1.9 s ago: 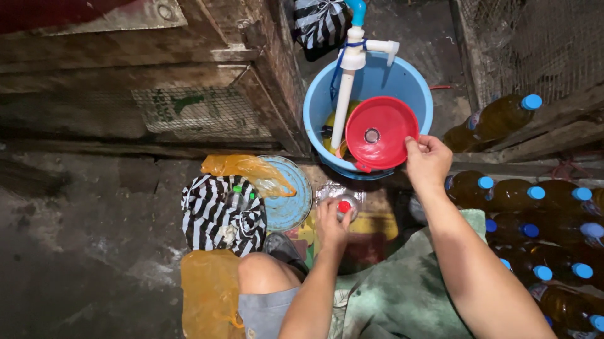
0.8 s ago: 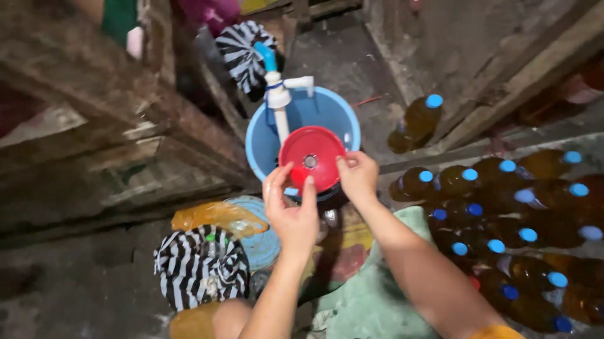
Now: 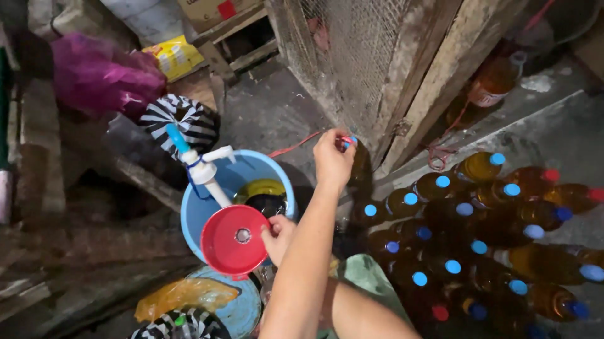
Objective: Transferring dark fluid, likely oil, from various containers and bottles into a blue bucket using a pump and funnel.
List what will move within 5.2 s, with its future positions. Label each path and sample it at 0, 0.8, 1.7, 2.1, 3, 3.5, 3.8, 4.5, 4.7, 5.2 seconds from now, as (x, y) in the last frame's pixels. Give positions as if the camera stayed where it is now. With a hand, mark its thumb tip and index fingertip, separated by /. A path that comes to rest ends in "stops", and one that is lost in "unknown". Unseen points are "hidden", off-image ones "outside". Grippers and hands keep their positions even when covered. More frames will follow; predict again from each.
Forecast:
red plastic funnel: (236, 240) (240, 235) (268, 231) (284, 262) (282, 263) (266, 271) (285, 271) (284, 271) (286, 267) (280, 259)
clear plastic bottle: hidden hidden (273, 287) (305, 297) (308, 303) (299, 308) (306, 313) (301, 311) (305, 308) (306, 300)
white hand pump with blue handle: (201, 171) (201, 171) (201, 171) (201, 171) (201, 171) (201, 171) (201, 171) (217, 167) (198, 191) (168, 263)
left hand: (353, 142)/(346, 135) (363, 151)/(335, 127) (275, 294)/(248, 287) (268, 283)/(265, 278) (264, 280)/(264, 269) (259, 284)/(248, 272) (267, 289)/(251, 276) (274, 291)/(248, 277) (272, 283)/(253, 271) (270, 272)/(253, 263)
right hand: (262, 225)/(265, 224) (268, 221)/(273, 219) (276, 230)/(281, 231) (278, 255)/(284, 257) (275, 255)/(281, 254) (258, 261)/(269, 252) (253, 190)/(255, 166) (249, 162)/(246, 147) (242, 189)/(235, 176) (220, 279)/(214, 270)

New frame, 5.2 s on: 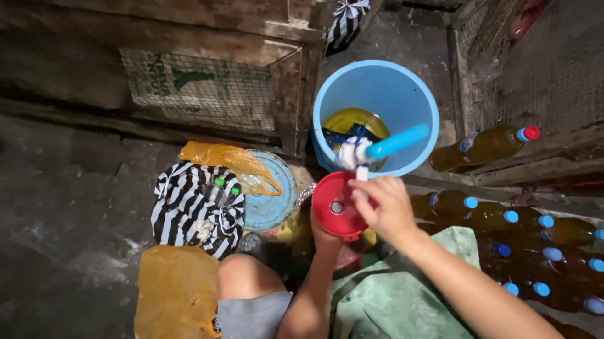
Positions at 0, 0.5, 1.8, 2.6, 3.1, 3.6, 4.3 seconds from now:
red plastic funnel: (340, 204) (327, 205) (352, 202) (357, 211) stops
white hand pump with blue handle: (355, 153) (359, 165) (358, 175) (362, 171) (342, 177) (330, 187) (327, 192)
left hand: (340, 212)/(324, 195) (325, 209)/(323, 196) (347, 213)/(337, 198) (362, 186)/(362, 154) (360, 182)/(366, 159) stops
right hand: (356, 195)/(354, 183) (343, 211)/(341, 196) (376, 190)/(385, 170) (371, 186)/(381, 167) (366, 191)/(375, 172) (381, 217)/(392, 196) (401, 234)/(410, 209)

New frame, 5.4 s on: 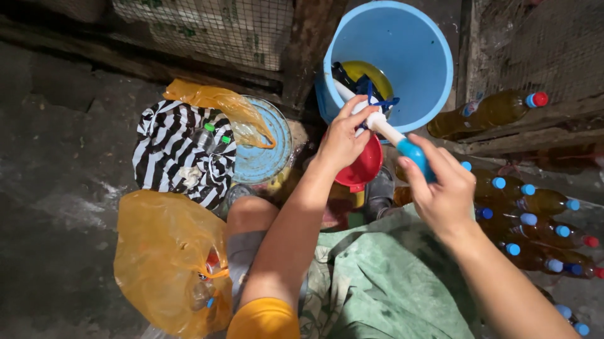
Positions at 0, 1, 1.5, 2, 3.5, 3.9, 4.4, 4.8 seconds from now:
right hand: (402, 159)/(413, 138) (411, 164)/(420, 143) (385, 139)/(392, 122) (408, 161)/(417, 140) (390, 144)/(399, 126) (386, 142)/(394, 123) (434, 168)/(447, 141) (422, 170)/(434, 144)

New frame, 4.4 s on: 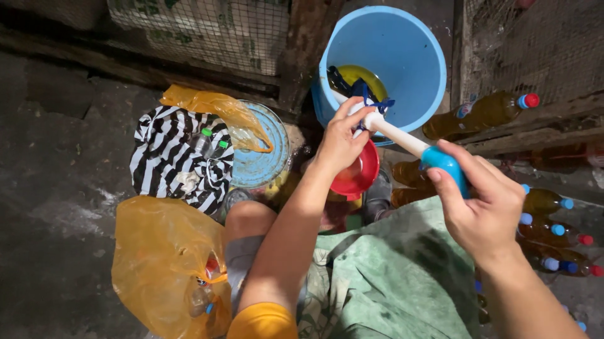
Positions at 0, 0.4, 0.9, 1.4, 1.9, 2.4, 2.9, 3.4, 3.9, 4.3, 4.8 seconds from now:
right hand: (431, 168)/(443, 141) (419, 171)/(430, 145) (405, 167)/(416, 144) (394, 157)/(404, 134) (393, 156)/(403, 132) (424, 191)/(437, 164) (419, 186)/(430, 159) (400, 166)/(409, 142) (384, 151)/(392, 129) (377, 144)/(385, 121) (413, 142)/(407, 131)

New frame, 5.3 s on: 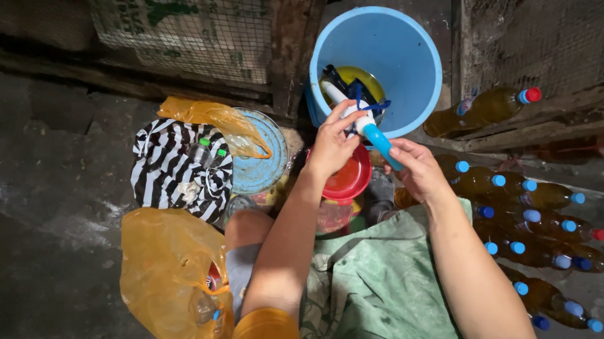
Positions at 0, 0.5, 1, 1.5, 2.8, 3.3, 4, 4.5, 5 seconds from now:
right hand: (393, 149)/(383, 145) (394, 149)/(385, 145) (399, 150)/(389, 146) (400, 152)/(388, 148) (368, 171)/(361, 158) (370, 170)/(362, 156) stops

